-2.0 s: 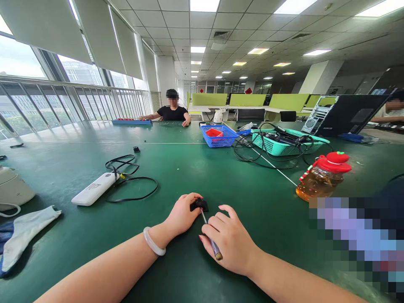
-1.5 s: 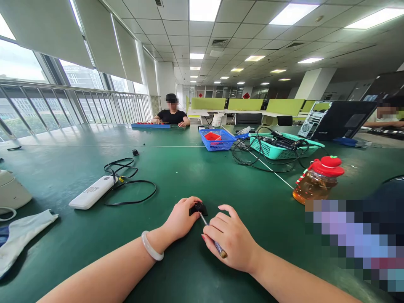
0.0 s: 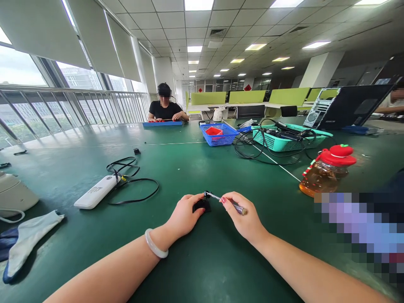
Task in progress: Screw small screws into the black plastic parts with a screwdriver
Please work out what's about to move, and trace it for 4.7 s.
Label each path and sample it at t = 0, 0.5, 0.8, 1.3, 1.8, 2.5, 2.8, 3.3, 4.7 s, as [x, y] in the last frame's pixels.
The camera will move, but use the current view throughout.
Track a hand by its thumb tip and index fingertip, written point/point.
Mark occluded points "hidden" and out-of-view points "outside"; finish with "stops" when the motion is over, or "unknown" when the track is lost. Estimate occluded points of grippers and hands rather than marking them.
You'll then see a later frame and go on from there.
small screwdriver: [229, 204] [233, 204] [231, 208] [229, 209] [230, 209] [233, 208] [231, 211] [228, 219] [232, 214]
left hand: [203, 209]/[206, 195] [203, 209]/[207, 197] [203, 213]/[207, 198] [203, 214]/[208, 199] [204, 215]/[209, 200] [205, 216]/[208, 201] stops
right hand: [224, 199]/[221, 205] [227, 194]/[229, 206] [223, 199]/[228, 213] [222, 200]/[226, 214] [223, 199]/[226, 214] [226, 196]/[230, 212] [222, 200]/[228, 216] [219, 211]/[224, 223] [221, 205]/[227, 219]

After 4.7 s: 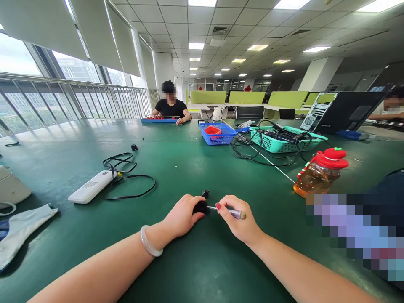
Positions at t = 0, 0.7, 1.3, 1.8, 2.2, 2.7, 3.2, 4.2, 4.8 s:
small screwdriver: [227, 211] [223, 211] [232, 198] [227, 198] [223, 200] [223, 200] [222, 204] [228, 203] [227, 206]
black plastic housing: [201, 207] [202, 206] [201, 206] [201, 206] [200, 205] [199, 204] [198, 203] [199, 207] [136, 221]
left hand: [203, 214]/[206, 201] [205, 212]/[210, 202] [188, 198]/[198, 187] [192, 199]/[196, 199] [207, 218]/[210, 203] [201, 211]/[202, 206] [201, 209]/[202, 200] [202, 211]/[202, 208] [140, 223]/[142, 219]
right hand: [216, 203]/[222, 217] [210, 206]/[216, 216] [227, 193]/[226, 202] [221, 194]/[222, 202] [217, 196]/[217, 201] [216, 197]/[217, 204] [216, 199]/[215, 206] [227, 193]/[225, 208] [225, 195]/[222, 212]

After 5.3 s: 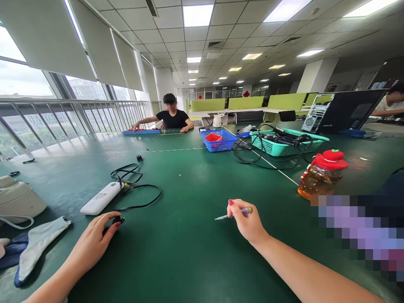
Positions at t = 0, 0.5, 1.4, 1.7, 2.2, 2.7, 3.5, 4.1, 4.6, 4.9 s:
black plastic housing: [114, 224] [110, 233] stops
small black insert with metal pins: [118, 220] [109, 222] [99, 219] [104, 223] [100, 224] [99, 228] [108, 231] hidden hidden hidden
flat black plastic cover: hidden hidden [95, 241] [95, 241] [95, 241] [95, 241] [95, 241] [95, 241] [93, 233] [105, 233]
left hand: [119, 222]/[119, 215] [114, 225]/[114, 217] [97, 216]/[104, 210] [102, 223]/[105, 210] [100, 219]/[104, 216] [99, 229]/[106, 219] [104, 233]/[111, 223] [110, 241]/[115, 218] [104, 231]/[106, 220] [112, 237]/[117, 222]

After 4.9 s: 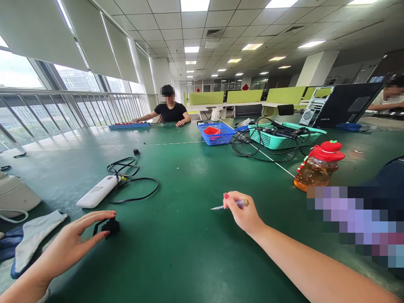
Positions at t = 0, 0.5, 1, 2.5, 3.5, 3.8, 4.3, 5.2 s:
small screwdriver: [230, 206] [230, 206] [230, 207] [227, 220] [217, 237] [220, 232] [219, 237] [229, 212]
black plastic housing: [110, 227] [108, 227] [111, 225] [204, 205] stops
left hand: [110, 229]/[114, 214] [114, 230]/[121, 221] [113, 227]/[118, 217] [207, 211]/[211, 193] [205, 210]/[210, 199] stops
right hand: [224, 193]/[227, 211] [224, 193]/[227, 212] [224, 196]/[229, 214] [217, 219]/[222, 226] [203, 240]/[214, 235] [209, 227]/[214, 229] [208, 235]/[217, 236] [220, 208]/[224, 216]

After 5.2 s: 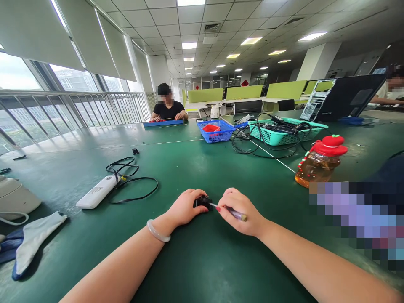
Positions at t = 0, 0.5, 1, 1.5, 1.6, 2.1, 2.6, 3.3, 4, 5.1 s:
small screwdriver: [229, 210] [229, 194] [227, 190] [228, 190] [228, 193] [215, 230] [218, 232] [217, 219] [232, 189] [228, 197]
small black insert with metal pins: hidden hidden hidden hidden hidden hidden hidden hidden [212, 196] [218, 203]
right hand: [219, 206]/[223, 215] [226, 181]/[227, 193] [230, 181]/[227, 186] [228, 186]/[225, 191] [226, 191]/[224, 196] [209, 237]/[216, 233] [212, 233]/[214, 233] [214, 218]/[212, 221] [229, 183]/[226, 192] [225, 191]/[223, 202]

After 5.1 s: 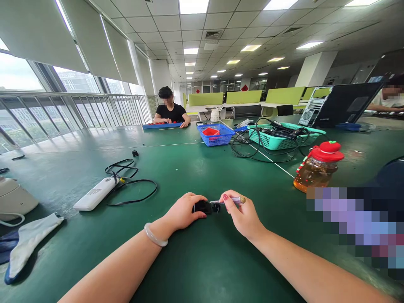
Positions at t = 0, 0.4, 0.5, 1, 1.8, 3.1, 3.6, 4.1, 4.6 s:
small screwdriver: [227, 201] [220, 204] [220, 204] [226, 207] [222, 210] [218, 213] [224, 205] [236, 195] [239, 195]
left hand: [205, 215]/[208, 202] [206, 215]/[208, 202] [206, 215]/[208, 201] [206, 215]/[208, 201] [205, 215]/[207, 201] [207, 214]/[207, 200] [207, 215]/[208, 201] [201, 200]/[206, 191] [195, 200]/[199, 199]
right hand: [224, 195]/[222, 206] [215, 201]/[213, 211] [216, 200]/[214, 210] [224, 200]/[221, 211] [219, 207]/[217, 217] [211, 211]/[209, 220] [220, 199]/[216, 208] [235, 187]/[230, 199] [237, 185]/[235, 200]

